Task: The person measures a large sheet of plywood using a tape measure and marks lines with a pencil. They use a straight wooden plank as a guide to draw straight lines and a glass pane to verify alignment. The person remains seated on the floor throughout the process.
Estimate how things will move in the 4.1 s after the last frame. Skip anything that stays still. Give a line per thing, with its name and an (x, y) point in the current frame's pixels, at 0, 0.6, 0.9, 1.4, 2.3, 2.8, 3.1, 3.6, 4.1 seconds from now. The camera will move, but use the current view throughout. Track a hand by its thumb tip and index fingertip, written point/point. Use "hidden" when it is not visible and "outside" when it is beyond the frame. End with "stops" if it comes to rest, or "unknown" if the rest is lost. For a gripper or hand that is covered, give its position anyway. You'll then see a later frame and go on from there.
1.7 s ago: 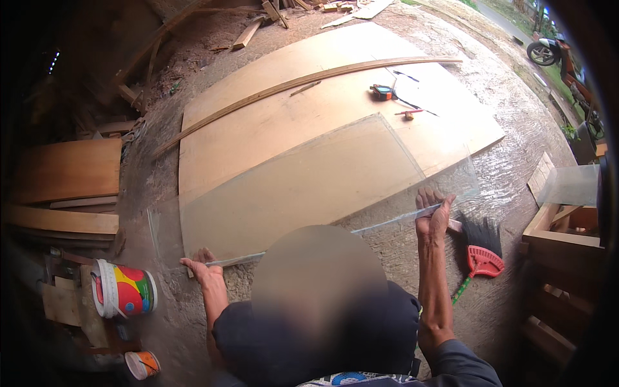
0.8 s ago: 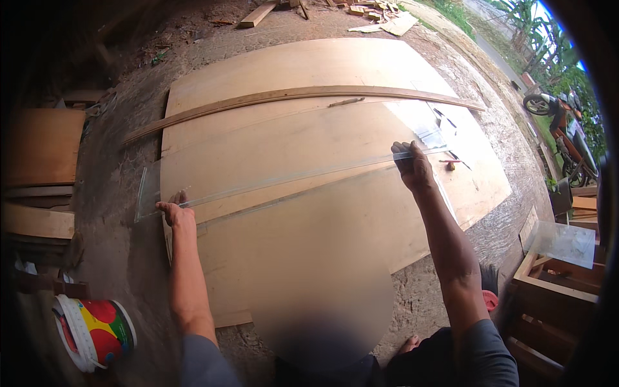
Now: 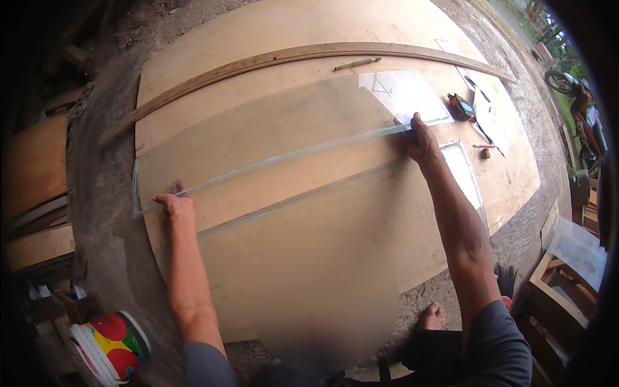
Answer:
narrow glass pane: (288, 124) (278, 119) (271, 106) stops
tape measure: (460, 107) (460, 107) (460, 107) (460, 107) (460, 107) (460, 107) (453, 99) (453, 116) (386, 297)
left hand: (151, 197)/(170, 190) (171, 189)/(181, 208) (151, 245)/(159, 248) (182, 300)/(173, 295) (256, 286)/(243, 274) (253, 309)/(241, 299) (259, 324)/(247, 314) (280, 305)/(273, 292) (369, 286)/(366, 283)
right hand: (416, 113)/(404, 115) (410, 107)/(415, 128) (436, 124)/(446, 134) (483, 158)/(480, 163) (491, 165)/(488, 162) (466, 116)/(468, 106) (448, 109)/(445, 86) (442, 130)/(438, 93) (392, 302)/(370, 284)

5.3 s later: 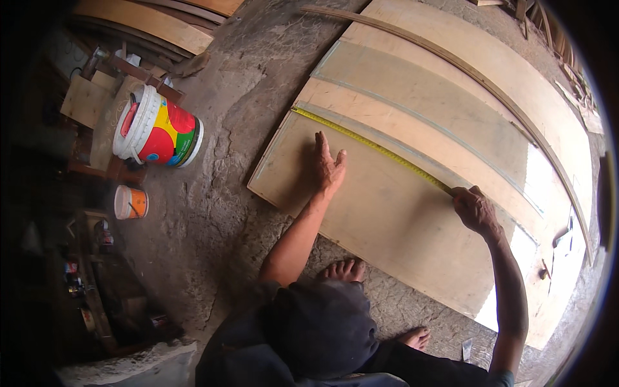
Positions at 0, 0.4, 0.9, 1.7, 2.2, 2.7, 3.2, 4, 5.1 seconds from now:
wide glass pane: (392, 198) (392, 198) (392, 198) (392, 198) (392, 198) (401, 212) (387, 194) (394, 205) (394, 205)
tape measure: (464, 197) (485, 209) (524, 246) (503, 238) (536, 242) (538, 243) (510, 232) (507, 216) (522, 243)
left hand: (343, 153)/(319, 132) (338, 149)/(317, 128) (456, 240)/(481, 227) (438, 277)/(460, 253) (473, 300)/(491, 291) (500, 308)/(509, 295) (477, 304)/(497, 292) (469, 218)/(481, 189) (490, 239)/(493, 209)
right hand: (459, 202)/(454, 193) (479, 215)/(475, 201) (516, 250)/(516, 237) (499, 243)/(496, 232) (528, 242)/(524, 229) (532, 249)/(528, 236) (505, 237)/(499, 226) (494, 218)/(490, 204) (543, 265)/(543, 265)

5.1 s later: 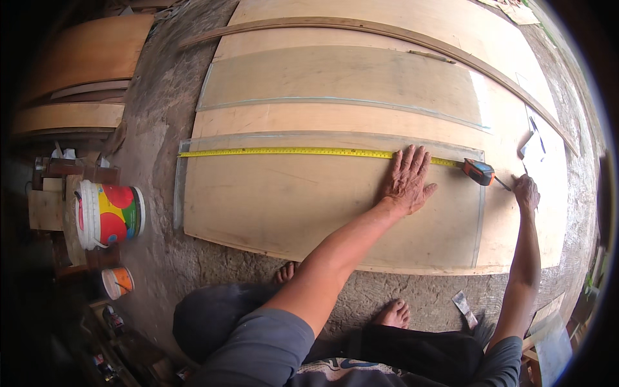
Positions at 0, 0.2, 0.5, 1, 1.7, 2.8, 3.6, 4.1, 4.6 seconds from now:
tape measure: (478, 171) (478, 171) (478, 171) (478, 171) (478, 171) (478, 171) (470, 190) (446, 264) (468, 262)
red pencil: (516, 179) (506, 164) (476, 129) (380, 156) (371, 160) (373, 158) (466, 189) hidden hidden
left hand: (435, 186)/(426, 153) (435, 186)/(426, 153) (437, 186)/(428, 152) (440, 189)/(431, 153) (440, 189)/(432, 153) (440, 188)/(433, 152) (386, 156)/(388, 125) (287, 248)/(284, 217) (330, 258)/(329, 229)
right hand: (519, 183)/(520, 182) (525, 160)/(525, 157) (460, 126)/(450, 124) (363, 154)/(367, 158) (351, 160)/(353, 159) (359, 159)/(361, 155) (470, 196)/(455, 179) (446, 265)/(429, 259) (463, 264)/(452, 259)

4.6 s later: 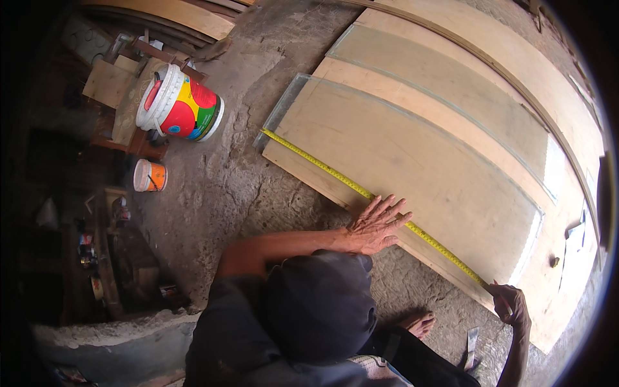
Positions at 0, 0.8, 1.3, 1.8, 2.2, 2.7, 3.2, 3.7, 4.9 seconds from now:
tape measure: (502, 299) (499, 298) (498, 296) (501, 299) (501, 299) (501, 299) (501, 299) (499, 293) (449, 302)
red pencil: hidden (505, 282) (507, 283) (434, 251) (429, 247) (428, 245) (428, 245) (504, 269) (453, 301)
left hand: (395, 241)/(410, 214) (453, 297)/(474, 271) (460, 295)/(480, 270) stops
right hand: (496, 300)/(491, 290) (496, 296)/(501, 281) (495, 291)/(504, 277) (427, 241)/(425, 236) (422, 241)/(422, 237) (421, 241)/(421, 235) (420, 241)/(421, 235) (486, 283)/(496, 267) (440, 308)/(447, 288)

